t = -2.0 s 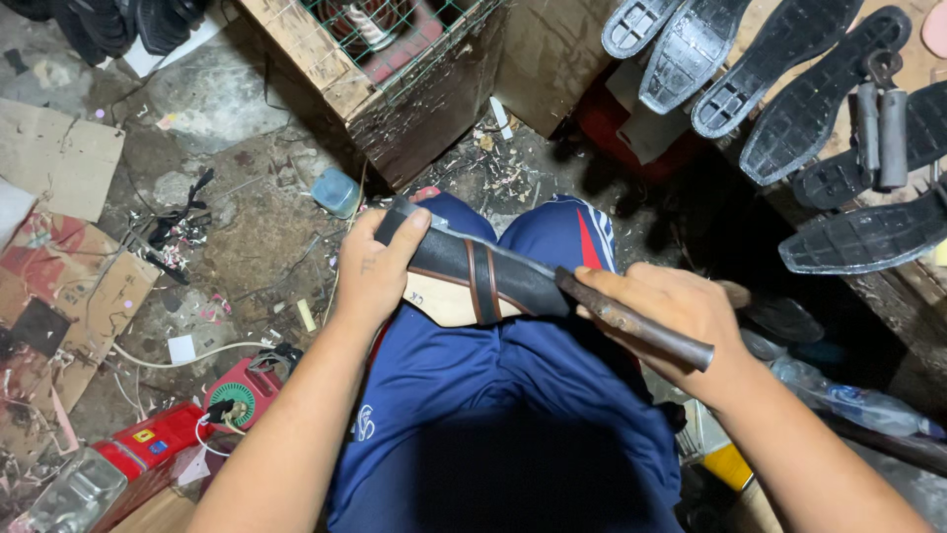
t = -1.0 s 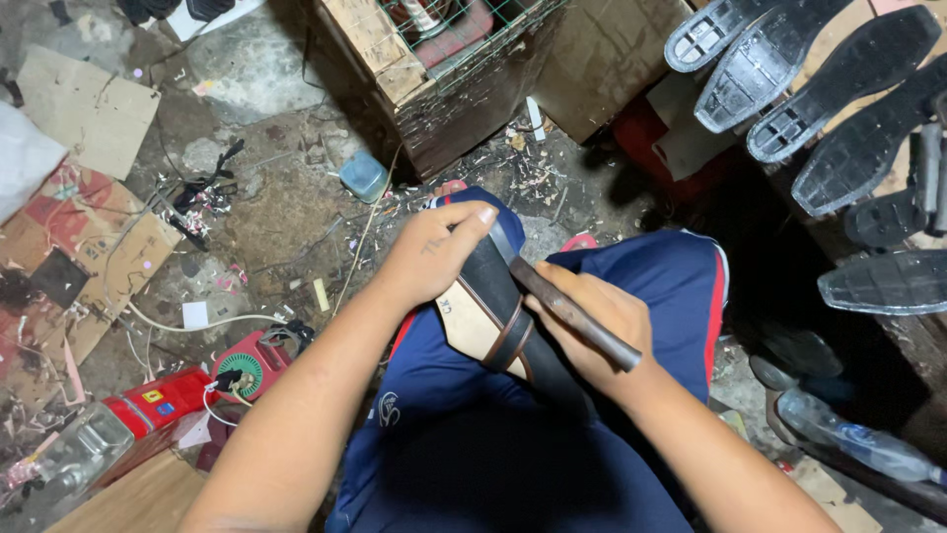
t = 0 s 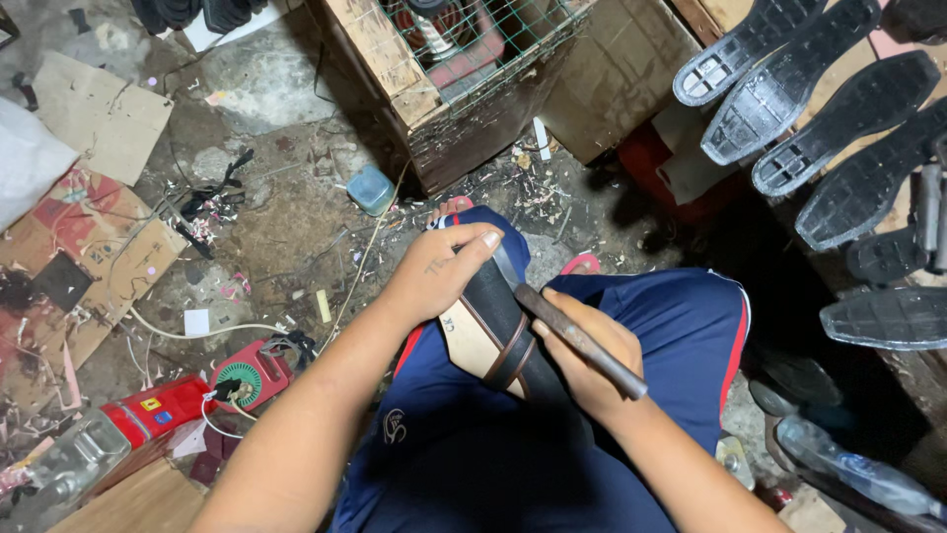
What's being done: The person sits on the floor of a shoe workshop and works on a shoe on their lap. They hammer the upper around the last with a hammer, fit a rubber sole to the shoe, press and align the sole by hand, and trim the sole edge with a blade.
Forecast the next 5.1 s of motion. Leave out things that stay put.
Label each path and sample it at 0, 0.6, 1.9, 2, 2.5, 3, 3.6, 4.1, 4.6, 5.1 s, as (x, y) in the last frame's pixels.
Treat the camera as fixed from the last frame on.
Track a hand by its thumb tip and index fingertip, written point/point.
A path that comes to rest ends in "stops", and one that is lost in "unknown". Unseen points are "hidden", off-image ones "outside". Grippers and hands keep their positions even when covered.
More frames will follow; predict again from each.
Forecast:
hammer with wooden handle: (582, 342) (587, 285) (617, 256) (650, 242) (579, 332) (584, 353) (547, 243) (614, 333) (592, 347) (593, 266)
left hand: (494, 242)/(501, 242) (497, 241)/(505, 238) (497, 237)/(507, 248) (493, 235)/(504, 240) (483, 226)/(497, 252) (478, 228)/(496, 248) (489, 217)/(497, 243) (474, 228)/(494, 238) (475, 225)/(495, 240) (483, 234)/(501, 240)
right hand: (534, 318)/(545, 288) (533, 307)/(553, 278) (567, 254)/(581, 242) (602, 230)/(612, 232) (542, 335)/(555, 327) (543, 344)/(570, 346) (505, 243)/(526, 241) (570, 328)/(587, 325) (548, 338)/(568, 340) (549, 304)/(556, 297)

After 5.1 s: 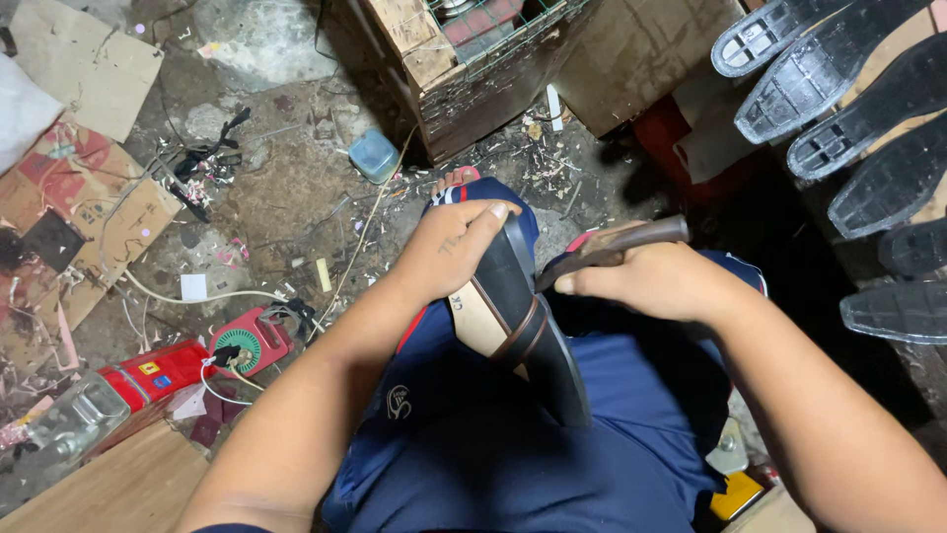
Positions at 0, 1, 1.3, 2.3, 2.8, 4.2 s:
hammer with wooden handle: (614, 247) (631, 329) (609, 324) (589, 348) (583, 278) (579, 319)
right hand: (566, 285)/(572, 278) (579, 335)/(611, 348) (560, 325)/(585, 333) (540, 322)/(572, 332) (537, 285)/(558, 273) (540, 309)/(568, 311)

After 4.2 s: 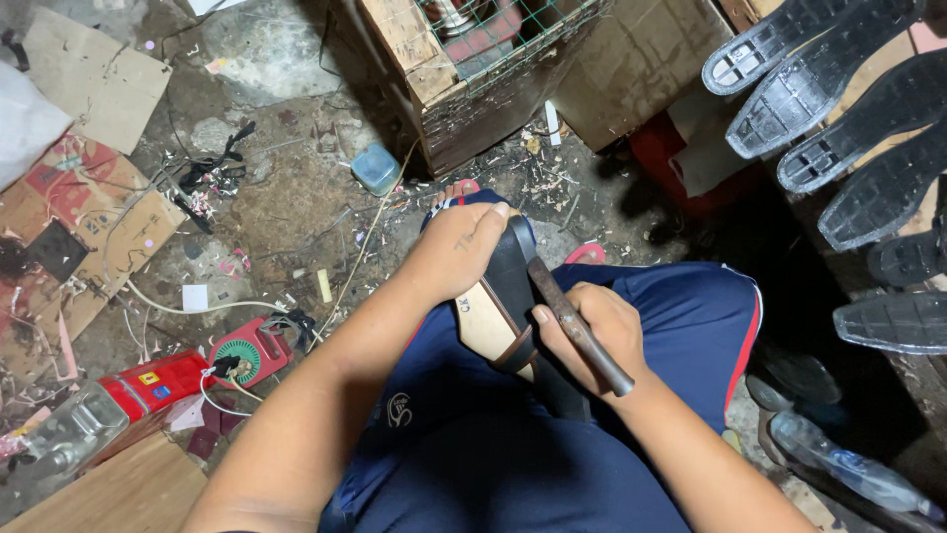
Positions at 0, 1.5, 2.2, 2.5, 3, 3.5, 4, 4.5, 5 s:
hammer with wooden handle: (577, 329) (765, 510) (735, 371) (643, 349) (636, 342) (623, 326) (606, 335) (633, 276) (657, 370)
black strapped shoe on last with ribbed sole: (512, 314) (610, 394) (583, 385) (564, 367) (557, 364) (554, 364) (535, 351) (550, 355) (540, 351)
left hand: (501, 210)/(505, 236) (633, 420)/(663, 340) (604, 393)/(618, 302) (583, 386)/(600, 285) (573, 384)/(581, 281) (568, 383)/(569, 279) (537, 346)/(530, 250) (571, 340)/(568, 252) (537, 255)/(553, 245)
right hand: (539, 319)/(566, 320) (682, 463)/(734, 460) (643, 363)/(679, 357) (591, 337)/(613, 320) (586, 331)/(601, 314) (573, 301)/(590, 301) (557, 330)/(561, 307) (577, 260)/(583, 259) (588, 360)/(620, 354)

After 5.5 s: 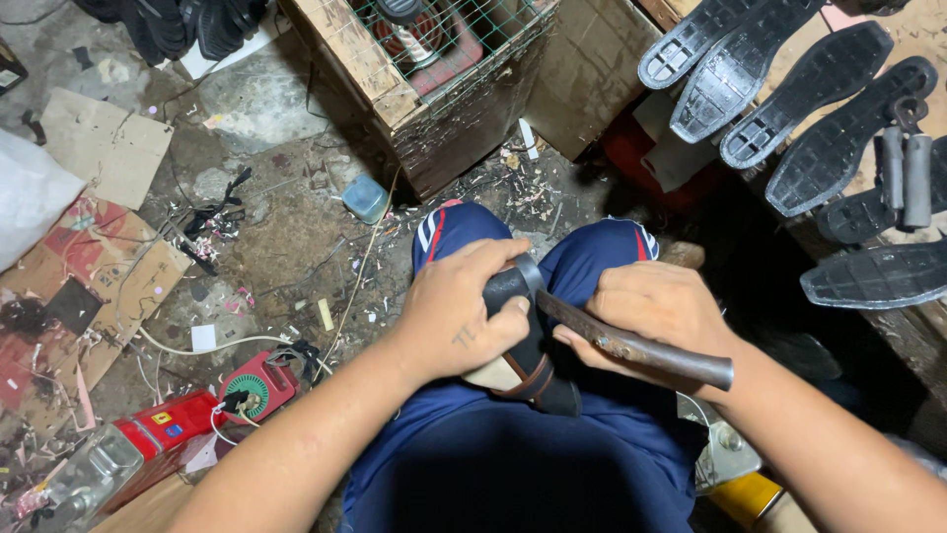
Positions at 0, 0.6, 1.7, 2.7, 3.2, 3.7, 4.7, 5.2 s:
hammer with wooden handle: (633, 345) (671, 298) (740, 366) (731, 435) (723, 399) (639, 444) (572, 320) (578, 375)
black strapped shoe on last with ribbed sole: (518, 338) (533, 336) (515, 323) (536, 349) (527, 350) (494, 367) (457, 273) (458, 272)
left hand: (516, 306)/(523, 245) (532, 330)/(538, 252) (550, 369)/(536, 280) (559, 398)/(576, 335) (558, 409)/(571, 325) (442, 325)/(503, 333) (437, 280)/(452, 254) (433, 281)/(448, 258)
right hand: (565, 335)/(605, 327) (583, 301)/(605, 291) (653, 368)/(667, 351) (626, 419)/(691, 419) (616, 402)/(654, 396) (561, 454)/(581, 412) (519, 317)/(541, 336) (524, 364)/(553, 371)

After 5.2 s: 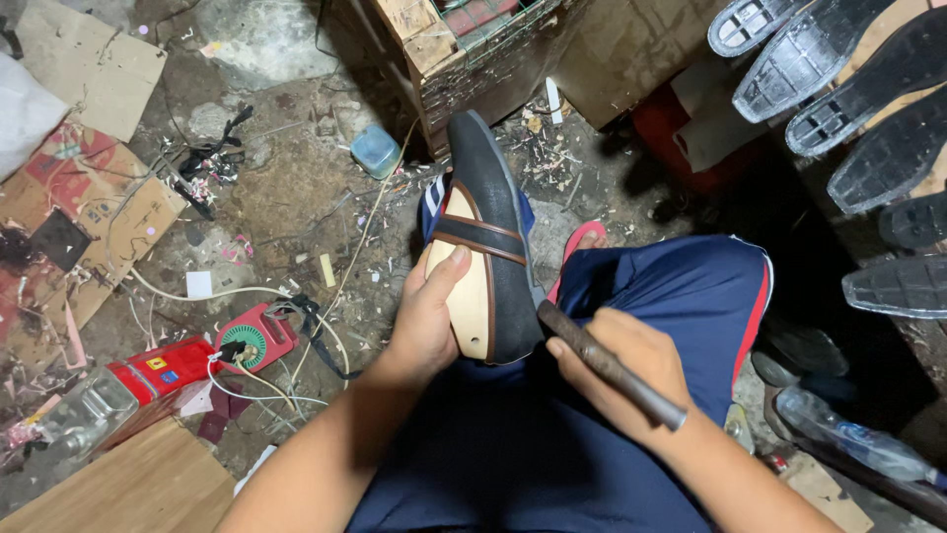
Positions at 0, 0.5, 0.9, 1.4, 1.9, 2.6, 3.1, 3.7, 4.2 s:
hammer with wooden handle: (610, 366) (619, 393) (677, 378) (654, 408) (676, 379) (691, 301) (814, 311) outside (794, 246)
black strapped shoe on last with ribbed sole: (485, 244) (484, 241) (504, 263) (575, 259) (588, 257) (572, 289) (589, 245) (596, 236) (617, 245)
left hand: (460, 252)/(475, 228) (459, 248)/(470, 225) (477, 282)/(492, 239) (530, 307)/(549, 221) (547, 241)/(594, 244) (516, 292)/(531, 248) (508, 258)/(515, 219) (521, 227)/(526, 208) (544, 278)/(561, 211)
right hand: (553, 349)/(583, 358) (563, 378)/(594, 378) (651, 393)/(681, 372) (644, 437)/(666, 417) (662, 414)/(678, 399) (656, 328)/(683, 303) (726, 385)/(783, 329) (695, 366)/(715, 340) (764, 310)/(807, 269)

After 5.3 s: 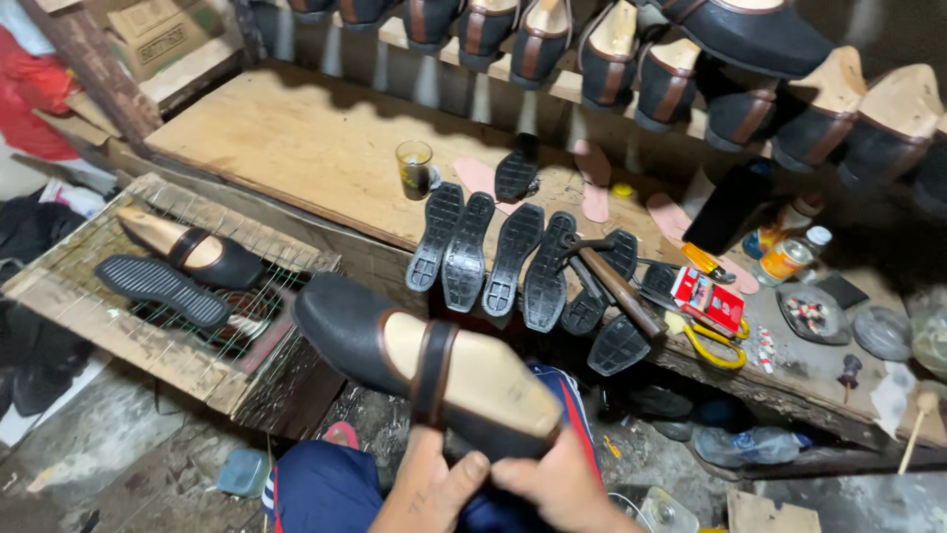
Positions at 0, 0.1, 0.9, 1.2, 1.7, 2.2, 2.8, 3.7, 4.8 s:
black strapped shoe on last with ribbed sole: (429, 370) (493, 340) hidden hidden hidden hidden hidden hidden hidden
black shoe on last with pink underside: hidden hidden hidden hidden hidden (746, 312) (358, 411) (451, 438) (267, 449)
black strapped shoe on wooden last: (192, 249) (192, 249) (192, 249) (192, 249) (192, 249) (192, 249) (192, 249) (192, 249) (178, 230)
left hand: (468, 452)/(442, 383) (467, 449)/(448, 380) (370, 445)/(354, 415) (375, 440)/(359, 411) (369, 447)/(357, 415) (412, 414)/(407, 380) (389, 432)/(370, 381) (417, 446)/(427, 355) (225, 429)/(287, 398)
right hand: (500, 473)/(501, 382) (597, 412)/(557, 366) (713, 165)/(774, 107) (704, 188)/(767, 129) (695, 276)/(761, 225) (718, 345)/(820, 324) (486, 474)/(471, 402) (461, 449)/(441, 455) (270, 288)/(290, 243)

